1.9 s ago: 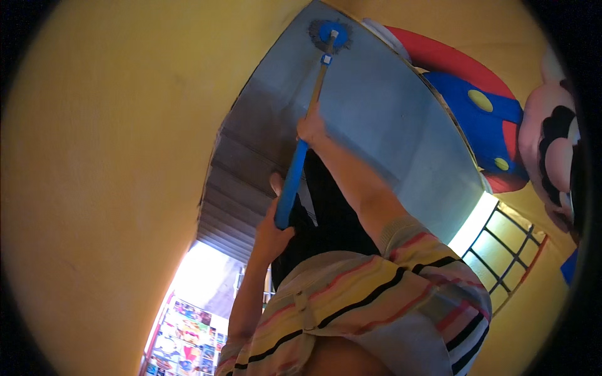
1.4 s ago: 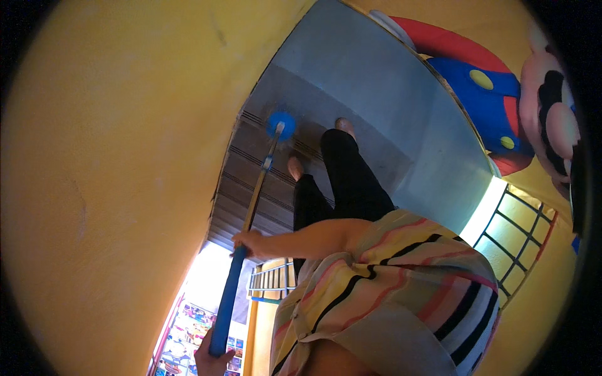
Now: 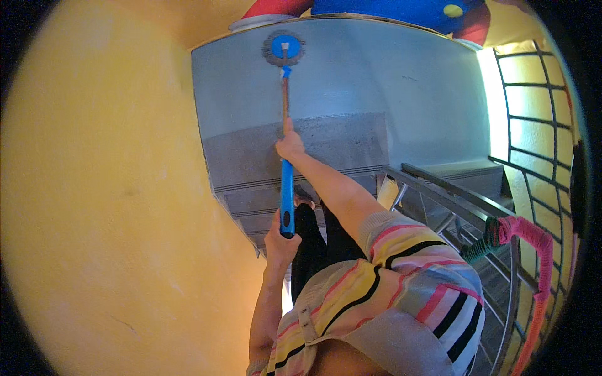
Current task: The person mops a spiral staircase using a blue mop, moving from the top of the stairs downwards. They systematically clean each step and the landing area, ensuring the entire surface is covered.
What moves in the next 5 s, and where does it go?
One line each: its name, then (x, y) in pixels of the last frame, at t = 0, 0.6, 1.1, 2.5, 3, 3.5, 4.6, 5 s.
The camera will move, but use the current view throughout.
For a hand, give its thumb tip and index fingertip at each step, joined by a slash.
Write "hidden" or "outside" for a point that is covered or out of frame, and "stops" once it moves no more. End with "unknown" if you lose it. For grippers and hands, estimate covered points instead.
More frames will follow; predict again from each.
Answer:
blue spin mop: (287, 136) (288, 157) (244, 256) (233, 197) (275, 157) (324, 194) (305, 214) (322, 224)
left hand: (294, 234)/(277, 209) (262, 258)/(253, 229) (267, 355)/(253, 339) (260, 286)/(240, 274) (245, 260)/(239, 233) (235, 260)/(252, 235) (226, 284)/(230, 268) (275, 301)/(268, 287)
right hand: (281, 142)/(293, 118) (280, 156)/(303, 139) (248, 269)/(254, 245) (229, 196)/(232, 197) (262, 148)/(264, 153) (312, 176)/(310, 180) (295, 193)/(294, 197) (332, 192)/(325, 200)

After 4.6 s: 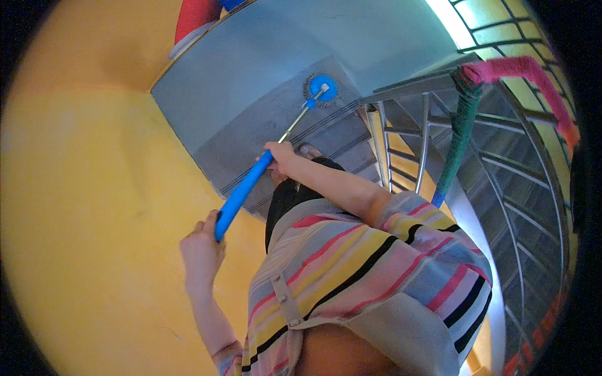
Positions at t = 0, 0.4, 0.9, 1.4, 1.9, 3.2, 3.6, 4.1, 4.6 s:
blue spin mop: (274, 150) (299, 157) (321, 134) (275, 186) (301, 234) (306, 203) (306, 232) (323, 230) (364, 179)
left hand: (218, 237)/(215, 218) (276, 243)/(264, 230) (323, 206)/(309, 198) (326, 240)/(310, 242) (359, 278)/(340, 280) (350, 259)/(332, 255) (368, 273)/(349, 274) (376, 279)/(357, 276) (384, 252)/(371, 238)
right hand: (266, 144)/(269, 149) (305, 133)/(302, 143) (317, 115)/(322, 116) (267, 171)/(266, 163) (291, 224)/(291, 215) (293, 187)/(289, 166) (298, 228)/(288, 209) (312, 224)/(302, 202) (352, 165)/(355, 143)

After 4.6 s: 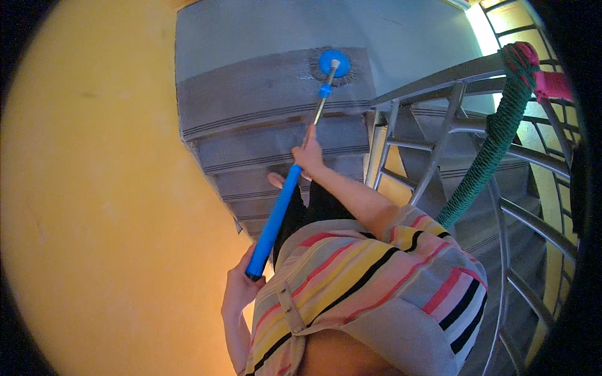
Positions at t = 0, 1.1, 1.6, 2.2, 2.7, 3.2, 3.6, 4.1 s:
blue spin mop: (297, 165) (199, 221) (234, 230) (283, 200) (208, 242) (190, 262) (216, 271) (237, 227)
left hand: (266, 277)/(256, 244) (232, 323)/(206, 302) (216, 360)/(197, 323) (228, 303)/(222, 273) (212, 341)/(200, 329) (215, 361)/(201, 350) (222, 371)/(209, 359) (223, 316)/(207, 302)
right hand: (297, 149)/(317, 125) (199, 210)/(204, 180) (234, 215)/(257, 186) (286, 178)/(317, 158) (211, 222)/(224, 190) (193, 246)/(196, 217) (218, 255)/(229, 225) (235, 213)/(250, 198)

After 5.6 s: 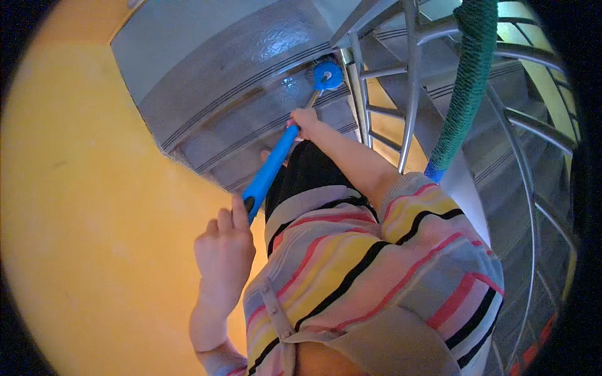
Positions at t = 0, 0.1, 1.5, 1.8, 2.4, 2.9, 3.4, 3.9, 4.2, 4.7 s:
blue spin mop: (292, 132) (298, 130) (269, 144) (284, 160) (270, 181) (228, 230) (237, 245) (256, 287) (244, 265) (234, 244)
left hand: (240, 228)/(233, 204) (240, 214)/(236, 194) (210, 233)/(205, 210) (256, 236)/(250, 221) (252, 256)/(240, 243) (250, 297)/(236, 294) (268, 304)/(254, 301) (285, 341)/(274, 338) (280, 321)/(268, 319) (261, 299)/(247, 296)
right hand: (290, 117)/(291, 117) (294, 111)/(295, 111) (279, 121)/(281, 121) (300, 126)/(305, 124) (289, 138)/(288, 139) (220, 189)/(222, 188) (231, 216)/(234, 216) (246, 260)/(246, 250) (232, 235)/(231, 220) (222, 218)/(221, 207)

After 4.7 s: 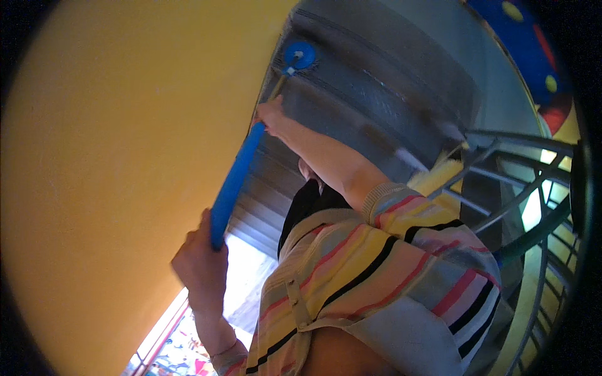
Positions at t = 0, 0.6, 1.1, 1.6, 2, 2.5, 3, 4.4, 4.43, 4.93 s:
blue spin mop: (254, 136) (224, 184) (265, 132) (370, 154) (405, 170) (388, 191) (354, 186) (210, 225) (205, 233) (202, 236)
left hand: (216, 238)/(205, 212) (194, 347)/(169, 330) (187, 262)/(175, 233) (269, 208)/(288, 159) (365, 192)/(389, 153) (333, 225)/(363, 189) (284, 227)/(308, 198) (185, 332)/(167, 303) (184, 339)/(165, 310) (175, 354)/(158, 332)
right hand: (259, 106)/(269, 99) (224, 152)/(240, 140) (262, 112)/(271, 108) (363, 139)/(364, 144) (396, 155)/(391, 158) (378, 175)/(375, 179) (354, 172)/(351, 173) (210, 213)/(213, 212) (207, 216)/(211, 215) (205, 218)/(227, 202)

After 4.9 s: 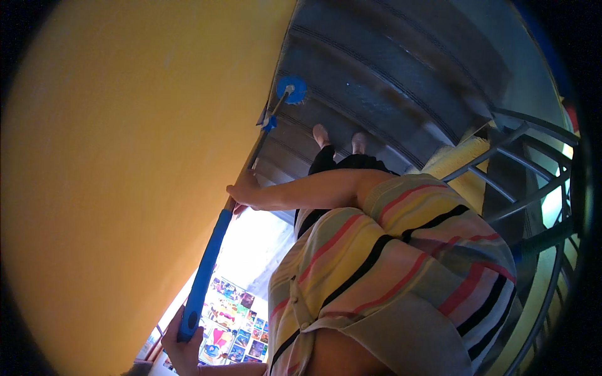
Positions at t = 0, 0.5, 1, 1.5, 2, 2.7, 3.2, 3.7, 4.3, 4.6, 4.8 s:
blue spin mop: (229, 207) (239, 146) (273, 125) (368, 149) (378, 144) (342, 169) (339, 190) (344, 169) (260, 165) (230, 183) (226, 191)
left hand: (200, 331)/(183, 310) (180, 238)/(171, 215) (167, 180)/(170, 152) (291, 161)/(301, 141) (299, 149)/(326, 129) (256, 175)/(280, 160) (232, 211)/(255, 192) (255, 203)/(274, 182) (204, 251)/(199, 231) (197, 279)/(185, 260) (196, 291)/(182, 276)
right hand: (231, 187)/(253, 170) (248, 127)/(248, 129) (285, 114)/(287, 117) (372, 141)/(372, 142) (400, 139)/(394, 137) (370, 160)/(367, 159) (369, 175)/(362, 173) (370, 151)/(361, 153) (276, 129)/(273, 137) (244, 145)/(243, 150) (238, 152)/(238, 159)

